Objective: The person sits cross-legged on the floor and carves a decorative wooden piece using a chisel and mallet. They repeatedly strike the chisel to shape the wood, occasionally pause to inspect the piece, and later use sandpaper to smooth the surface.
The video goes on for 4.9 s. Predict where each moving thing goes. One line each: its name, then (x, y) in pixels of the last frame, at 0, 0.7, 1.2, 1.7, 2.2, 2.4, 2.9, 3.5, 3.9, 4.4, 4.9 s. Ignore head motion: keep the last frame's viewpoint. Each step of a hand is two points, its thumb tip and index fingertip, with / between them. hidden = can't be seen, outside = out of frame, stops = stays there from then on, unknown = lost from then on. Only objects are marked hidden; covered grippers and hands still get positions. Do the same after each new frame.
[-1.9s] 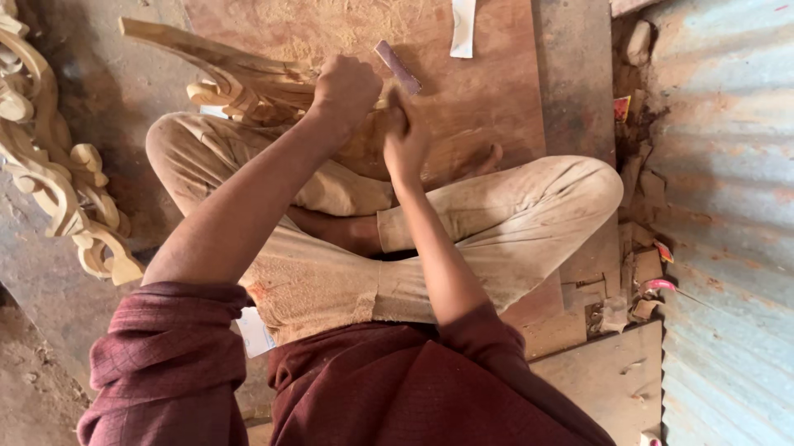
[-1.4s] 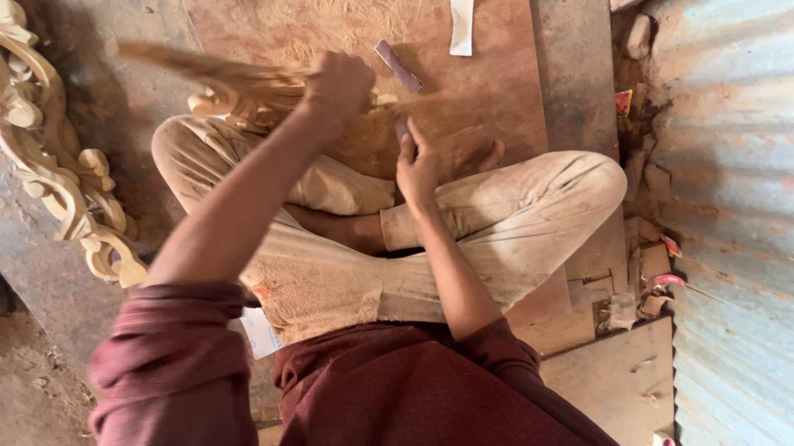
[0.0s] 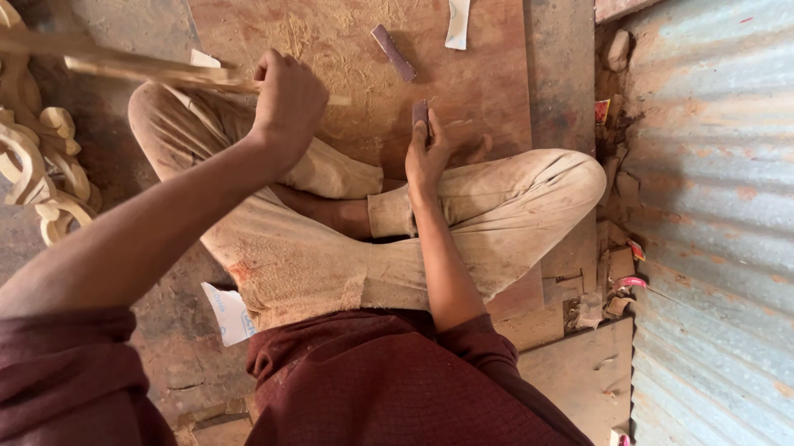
carved wooden leaf ornament: (186, 74) (232, 47) (230, 44) (228, 46) (226, 37) (225, 42) (233, 44) (237, 48) (225, 40) (232, 47) (234, 53)
folded purple sandpaper strip: (419, 116) (371, 86) (336, 102) (340, 95) (346, 94) (347, 89) (335, 94) (339, 97) (351, 96) (355, 103) (351, 95)
left hand: (278, 98)/(274, 95) (308, 81)/(312, 74) (303, 96)/(320, 85) (312, 90)/(307, 82) (338, 95)/(333, 86) (325, 87)/(318, 81) (325, 83)/(321, 76) (331, 90)/(326, 82) (326, 79)/(325, 78) (317, 85)/(311, 80) (323, 80)/(320, 79)
right hand: (420, 113)/(429, 97) (361, 85)/(364, 54) (334, 95)/(340, 55) (333, 92)/(335, 73) (338, 92)/(349, 72) (337, 97)/(345, 76) (328, 100)/(335, 102) (332, 104)/(340, 110) (340, 99)/(352, 68) (340, 105)/(357, 51) (344, 102)/(347, 96)

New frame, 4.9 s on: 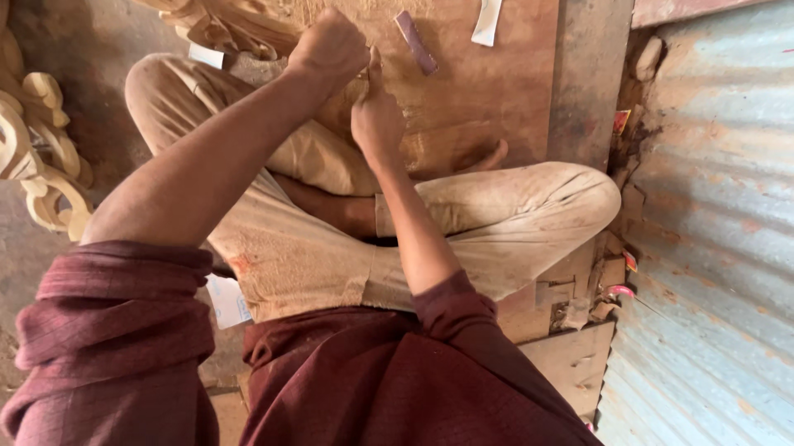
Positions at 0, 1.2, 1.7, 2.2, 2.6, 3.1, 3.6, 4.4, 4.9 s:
carved wooden leaf ornament: (246, 22) (239, 17) (238, 16) (240, 14) (242, 16) (248, 17) (239, 1) (240, 14) (242, 13)
folded purple sandpaper strip: (368, 82) (366, 83) (373, 76) (373, 82) (369, 73) (356, 87) (358, 83) (372, 90) (353, 88)
left hand: (340, 61)/(336, 59) (337, 63)/(334, 57) (344, 58)/(338, 58) (340, 64)/(334, 62) (336, 62)/(327, 59) (346, 62)/(339, 56) (344, 67)/(344, 55) (327, 70)/(326, 60) (333, 76)/(326, 63)
right hand: (361, 89)/(364, 82) (354, 79)/(366, 47) (358, 86)/(375, 36) (351, 84)/(363, 71) (354, 85)/(381, 39) (347, 87)/(351, 61) (352, 87)/(359, 58) (352, 96)/(367, 78) (350, 85)/(357, 57)

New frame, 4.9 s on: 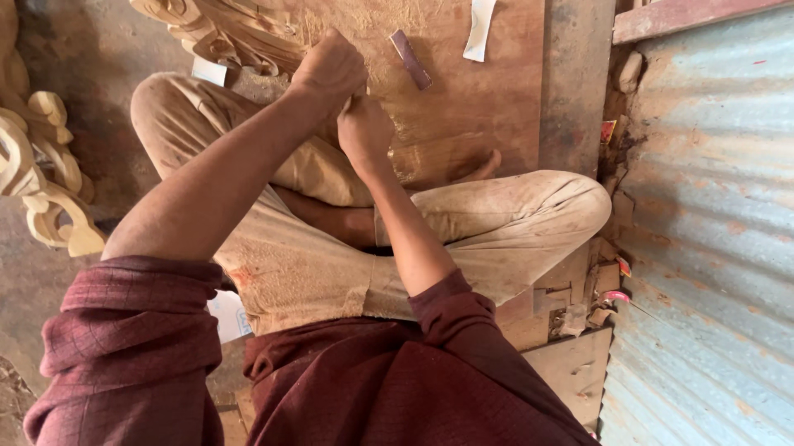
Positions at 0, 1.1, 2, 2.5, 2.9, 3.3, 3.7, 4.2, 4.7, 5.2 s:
carved wooden leaf ornament: (243, 32) (238, 30) (238, 32) (223, 49) (163, 49) (269, 26) (357, 125) (370, 107) (368, 112) (367, 113)
folded purple sandpaper strip: (351, 102) (370, 111) (357, 107) (369, 135) (386, 137) (407, 127) hidden hidden hidden hidden
left hand: (331, 91)/(324, 78) (339, 77)/(339, 72) (337, 88)/(331, 77) (324, 70)/(319, 74) (305, 61)/(269, 51) outside (303, 52)/(320, 77) (322, 86)/(318, 64) (343, 134)/(341, 111) (311, 108)/(344, 112)
right hand: (348, 98)/(354, 71) (354, 115)/(375, 71) (349, 106)/(363, 62) (362, 152)/(364, 111) (379, 152)/(383, 113) (392, 129)/(394, 107) (396, 133)/(392, 112) (396, 128)/(388, 111) (403, 134)/(385, 123) (398, 134)/(384, 125)

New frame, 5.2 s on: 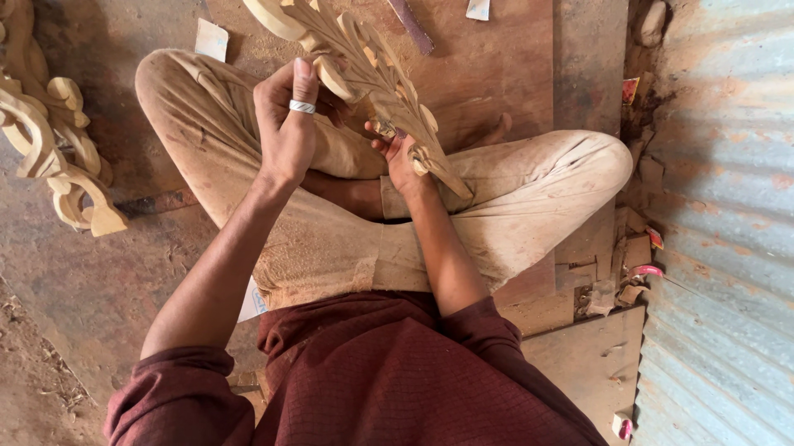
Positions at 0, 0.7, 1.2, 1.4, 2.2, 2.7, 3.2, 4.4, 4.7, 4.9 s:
carved wooden leaf ornament: (366, 77) (362, 81) (322, 64) (259, 68) (364, 157) (372, 142) (371, 132) (299, 79) (301, 67) (301, 65)
folded purple sandpaper strip: hidden hidden (365, 207) (400, 212) (432, 86) (416, 104) hidden (382, 85) (380, 87) (394, 63)
left hand: (302, 63)/(340, 70) (293, 50)/(326, 71) (283, 25)/outside (230, 1)/outside (408, 96)/(388, 115) (335, 255)/(359, 161) (384, 204)/(409, 168) (321, 70)/(326, 54) (332, 88)/(332, 75) (332, 83)/(331, 70)
right hand: (402, 103)/(388, 95) (389, 107)/(370, 106) (366, 227)/(353, 183) (398, 223)/(391, 180) (425, 77)/(429, 49) (408, 94)/(400, 76) (400, 108)/(390, 93) (370, 90)/(369, 57) (381, 78)/(369, 63) (394, 55)/(386, 39)

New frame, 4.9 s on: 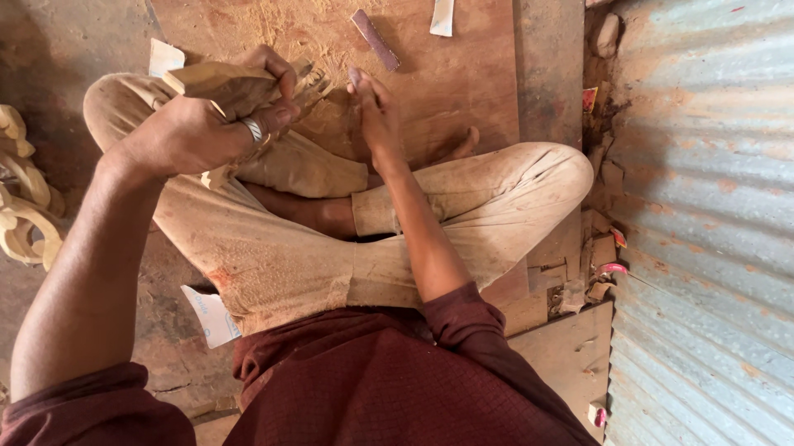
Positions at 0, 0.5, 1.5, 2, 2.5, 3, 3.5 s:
carved wooden leaf ornament: (254, 97) (237, 99) (249, 100) (245, 99) (256, 101) (257, 105) (250, 102)
folded purple sandpaper strip: (355, 81) (328, 95) (338, 101) (338, 96) stops
left hand: (289, 113)/(286, 100) (263, 103)/(268, 83) (285, 113)/(285, 104) (282, 104)/(284, 99) (293, 112)/(297, 98) (296, 113)/(295, 106) (291, 105)/(293, 99)
right hand: (354, 73)/(346, 56) (331, 88)/(319, 75) (337, 89)/(331, 80) (339, 91)/(324, 74) (334, 88)/(323, 75) (337, 94)/(326, 81) (337, 91)/(336, 95)

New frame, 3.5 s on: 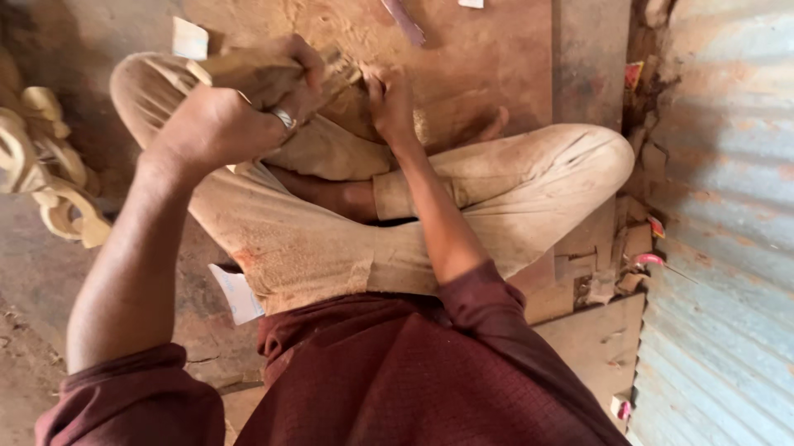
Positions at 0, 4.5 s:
folded purple sandpaper strip: (368, 74) (342, 53)
right hand: (362, 70)/(361, 74) (341, 64)/(337, 74)

